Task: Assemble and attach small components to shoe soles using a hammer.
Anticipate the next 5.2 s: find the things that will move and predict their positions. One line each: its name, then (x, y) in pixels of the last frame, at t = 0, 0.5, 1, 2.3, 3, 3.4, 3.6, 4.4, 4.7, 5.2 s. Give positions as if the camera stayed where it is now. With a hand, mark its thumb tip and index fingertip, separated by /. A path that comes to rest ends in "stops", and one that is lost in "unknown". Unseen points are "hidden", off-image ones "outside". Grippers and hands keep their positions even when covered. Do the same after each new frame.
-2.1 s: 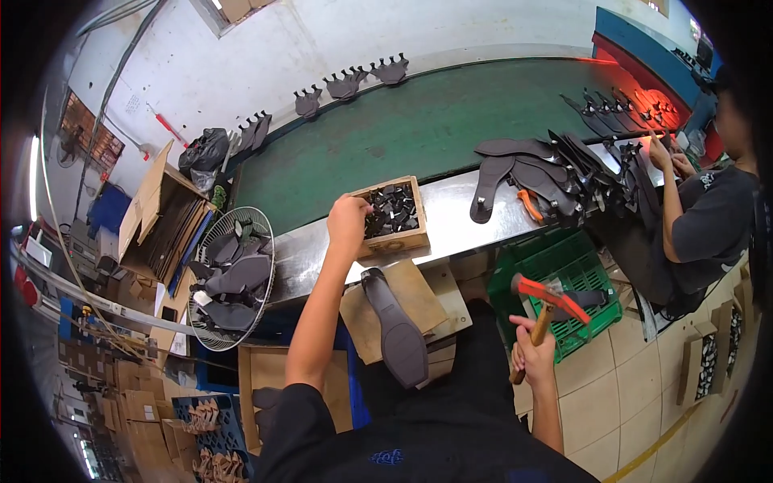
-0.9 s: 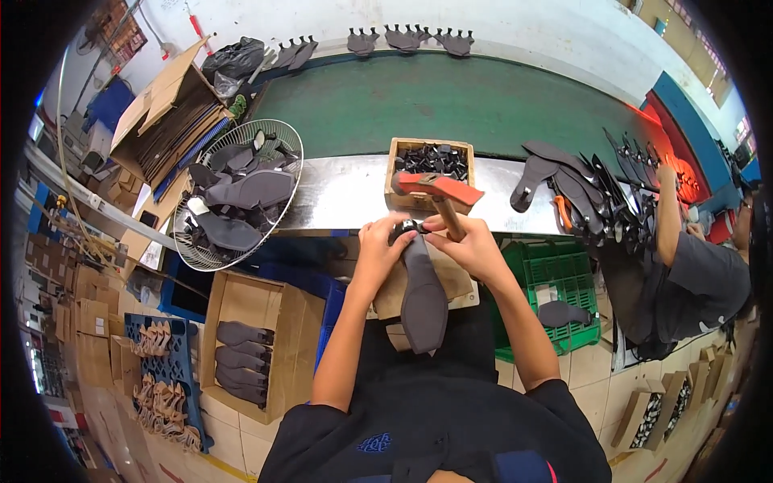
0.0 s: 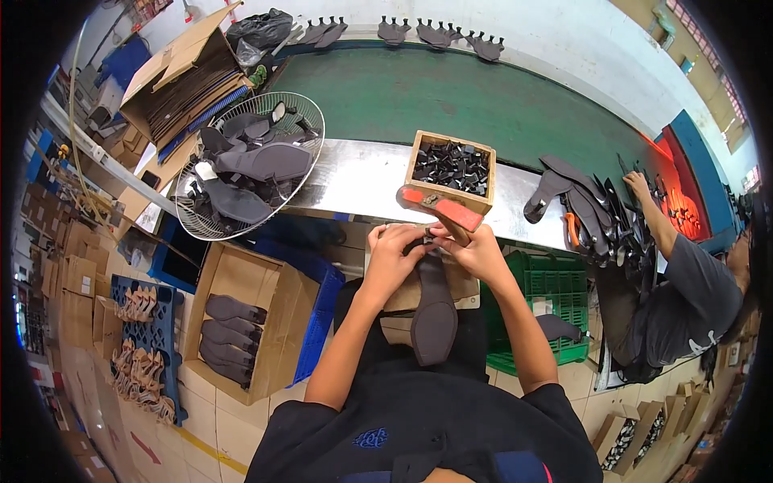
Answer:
red-headed hammer with wooden handle: (452, 225) (443, 228) (462, 249) (447, 260) (438, 266) (438, 266) (438, 266) (438, 262) (519, 310) (529, 342)
dark heeled shoe sole: (434, 298) (435, 297) (435, 302) (432, 366) (442, 366) (334, 253) (269, 134) hidden hidden hidden
small black heel tip: (429, 238) (431, 234) hidden (439, 314) (460, 316) hidden hidden hidden hidden hidden
dark heeled shoe sole: (545, 191) (545, 191) (545, 191) (545, 191) (545, 191) (545, 191) (545, 191) (387, 312) (430, 287) (459, 292)
left hand: (426, 249)/(424, 233) (429, 242)/(426, 228) (430, 246)/(434, 229) (444, 333)/(454, 328) (456, 332)/(475, 338) (325, 274)/(316, 233) (234, 126)/(203, 103) (384, 260)/(349, 219) (423, 246)/(400, 213) (446, 157)/(454, 156)
right hand: (440, 241)/(435, 224) (446, 244)/(443, 229) (472, 288)/(474, 248) (469, 278)/(453, 255) (481, 300)/(454, 316) (529, 242)/(527, 239) (534, 215)/(543, 209) (444, 284)/(470, 249) (501, 318)/(502, 327) (522, 329)/(508, 340)

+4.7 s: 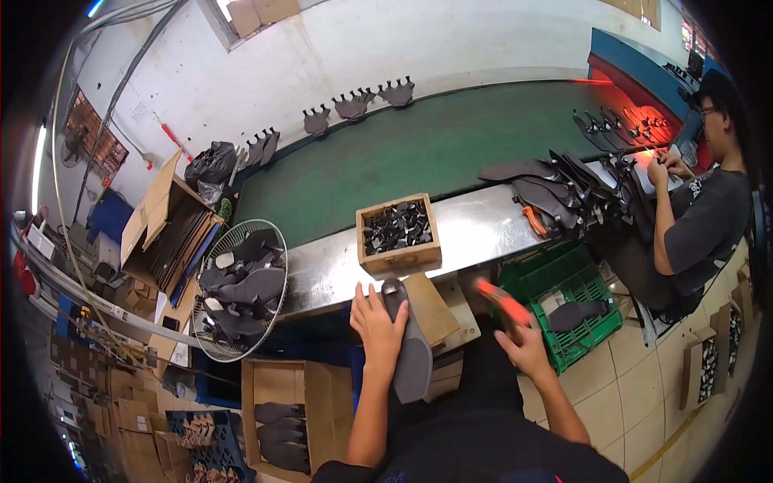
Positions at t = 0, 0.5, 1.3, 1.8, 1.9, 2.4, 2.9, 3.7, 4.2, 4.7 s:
red-headed hammer with wooden handle: (512, 321) (538, 344) (463, 294) (458, 301) (439, 281) (416, 288) (425, 276) (472, 311) (417, 310) (427, 325)
dark heeled shoe sole: (408, 341) (414, 339) (414, 339) (404, 339) (406, 340) (426, 348) (427, 351) (428, 352) (442, 408) (432, 463)
small black heel tip: hidden hidden (413, 306) (413, 320) (405, 299) (395, 300) (400, 300) (401, 305) (428, 367) (454, 425)
left hand: (397, 307)/(365, 288) (390, 221)/(397, 216) (404, 308)/(404, 293) (401, 312)/(383, 291) (396, 296)/(379, 277) (402, 309)/(393, 299) (406, 307)/(402, 297) (410, 324)/(385, 287) (429, 383)/(436, 370) (443, 444)/(462, 442)
right hand: (496, 337)/(504, 344) (524, 337)/(516, 352) (426, 314)/(422, 294) (421, 326)/(416, 300) (415, 303)/(410, 282) (402, 301)/(399, 292) (424, 296)/(417, 280) (439, 333)/(427, 308) (429, 322)/(409, 302) (456, 434)/(442, 417)

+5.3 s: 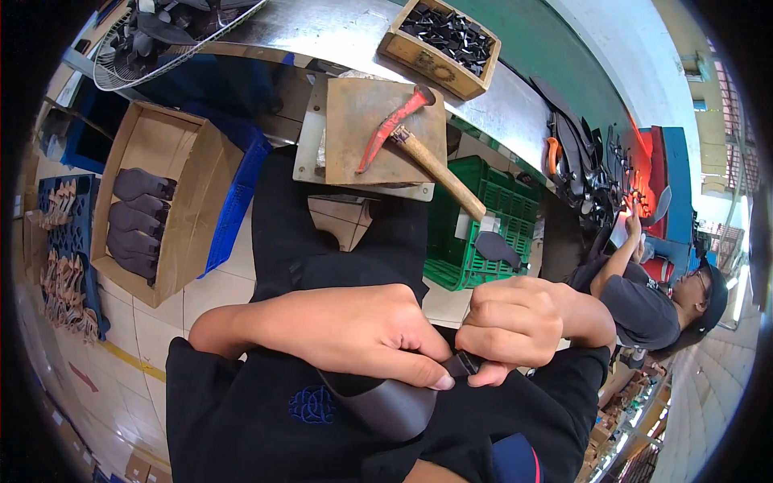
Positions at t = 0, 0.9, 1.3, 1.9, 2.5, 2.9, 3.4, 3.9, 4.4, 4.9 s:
dark heeled shoe sole: (396, 403) (461, 264) (512, 256) (529, 254) stops
dark heeled shoe sole: hidden hidden hidden (651, 189) (331, 11) (311, 29) outside outside hidden hidden
dark heeled shoe sole: hidden hidden hidden hidden (590, 177) (619, 190) (664, 111) outside hidden hidden
bunch of dark shoe soles: hidden hidden hidden hidden hidden hidden hidden (626, 193) (603, 176) (610, 198)
left hand: (432, 389)/(423, 380) (486, 219)/(489, 199) (525, 248)/(542, 198) (523, 161)/(523, 124) (375, 23)/(372, 13) (351, 49)/(349, 37) (475, 31)/(483, 23) outside unknown
right hand: (459, 377)/(461, 335) (449, 269)/(439, 246) (504, 257)/(503, 264) (651, 181)/(653, 188) (573, 215)/(592, 213) (619, 209)/(626, 212) (656, 136)/(661, 143) (595, 200)/(599, 196) (597, 182)/(598, 180) (601, 210)/(602, 211)

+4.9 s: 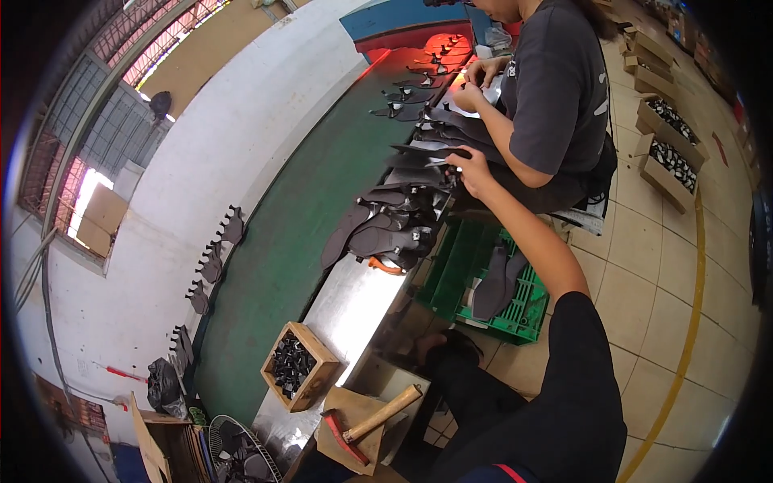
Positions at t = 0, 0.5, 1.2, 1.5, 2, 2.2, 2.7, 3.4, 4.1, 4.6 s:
red-headed hammer with wooden handle: (366, 425) (366, 425) (366, 425) (366, 425) (366, 425) (366, 425) (366, 425) (366, 425) (366, 425) (457, 356)
bunch of dark shoe soles: (426, 158) (376, 130) (199, 475) (230, 439) (239, 451) (241, 450) (236, 454) outside hidden hidden
dark heeled shoe sole: hidden hidden hidden hidden (387, 200) (384, 194) (388, 142) (231, 316) (230, 460) (230, 460)
dark heeled shoe sole: hidden hidden hidden hidden hidden hidden (400, 134) (176, 407) outside (352, 454)
left hand: (227, 482)/outside (221, 409)/(211, 404) (203, 451)/(217, 441) (207, 441)/(189, 443) (238, 465)/(224, 454) (238, 467)/(228, 457) (234, 471)/(223, 460) (319, 327)/(235, 338) outside (322, 427)/(316, 421)
right hand: (447, 157)/(449, 154) (420, 136)/(418, 129) (225, 451)/(220, 440) (239, 450)/(238, 437) (419, 171)/(422, 170) (392, 183)/(393, 180) (381, 106)/(387, 128) (187, 312)/(190, 340) (312, 452)/(284, 423) (475, 380)/(486, 376)

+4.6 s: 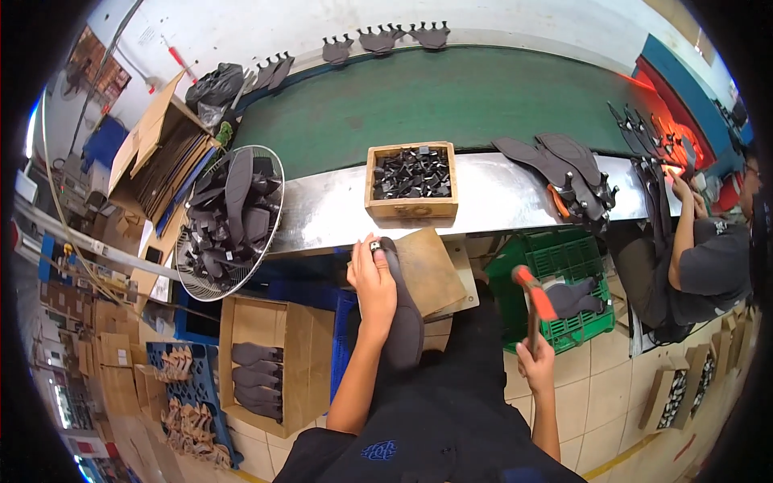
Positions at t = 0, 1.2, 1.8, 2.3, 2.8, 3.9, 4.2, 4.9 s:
red-headed hammer with wooden handle: (534, 315) (535, 278) (496, 279) (502, 296) (434, 219) (418, 258) (410, 256) (416, 285)
dark heeled shoe sole: (400, 304) (396, 295) (396, 295) (396, 295) (408, 302) (425, 319) (428, 318) (415, 327)
small black heel tip: hidden hidden (427, 302) (423, 317) (410, 247) (404, 267) (402, 265) hidden
left hand: (385, 251)/(379, 239) (399, 177)/(397, 171) (405, 329)/(412, 312) (413, 337)/(407, 326) (401, 253)/(389, 245) (409, 274)/(402, 258) (409, 274)/(402, 261) (397, 277)/(396, 261)
right hand: (517, 343)/(522, 349) (509, 291)/(509, 307) (433, 317)/(431, 289) (435, 333)/(437, 317) (420, 257)/(419, 247) (418, 270)/(413, 257) (415, 267)/(412, 259) (437, 323)/(426, 280)

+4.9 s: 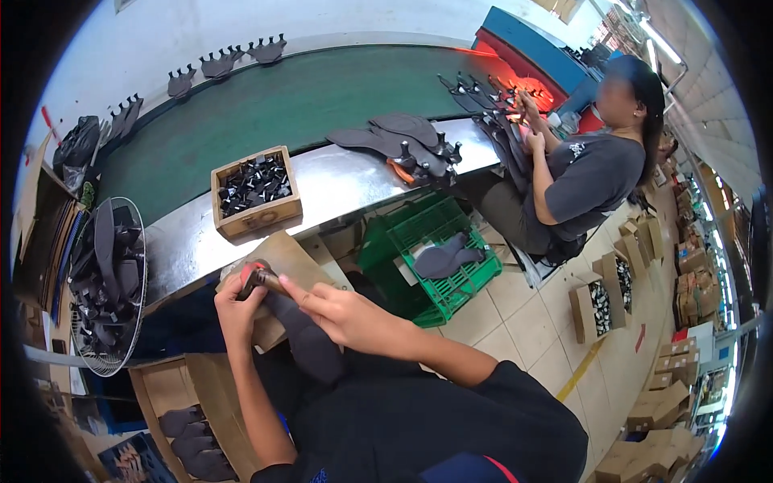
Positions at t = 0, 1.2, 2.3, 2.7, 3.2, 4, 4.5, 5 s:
red-headed hammer with wooden handle: (278, 285) (299, 277) (302, 281) (302, 281) (302, 281) (368, 287) (412, 289) (357, 214)
dark heeled shoe sole: (302, 332) (350, 390) (362, 371) (80, 335) hidden hidden hidden hidden
small black heel tip: hidden (310, 346) (385, 339) hidden hidden hidden hidden hidden
dark heeled shoe sole: hidden hidden hidden (435, 155) (334, 146) (287, 301) stops
left hand: (265, 288)/(259, 273) (320, 367)/(319, 368) (334, 369)/(367, 363) (66, 325)/(71, 321) (301, 246)/(234, 176) (272, 276)/(236, 257) (230, 194)/(231, 189) (244, 201)/(242, 190)
right hand: (312, 315)/(284, 274) (333, 282)/(302, 280) (381, 321)/(381, 304) (450, 154)/(458, 153) (324, 141)/(322, 154) (382, 308)/(404, 302) (398, 307)/(399, 317) (337, 237)/(327, 229)

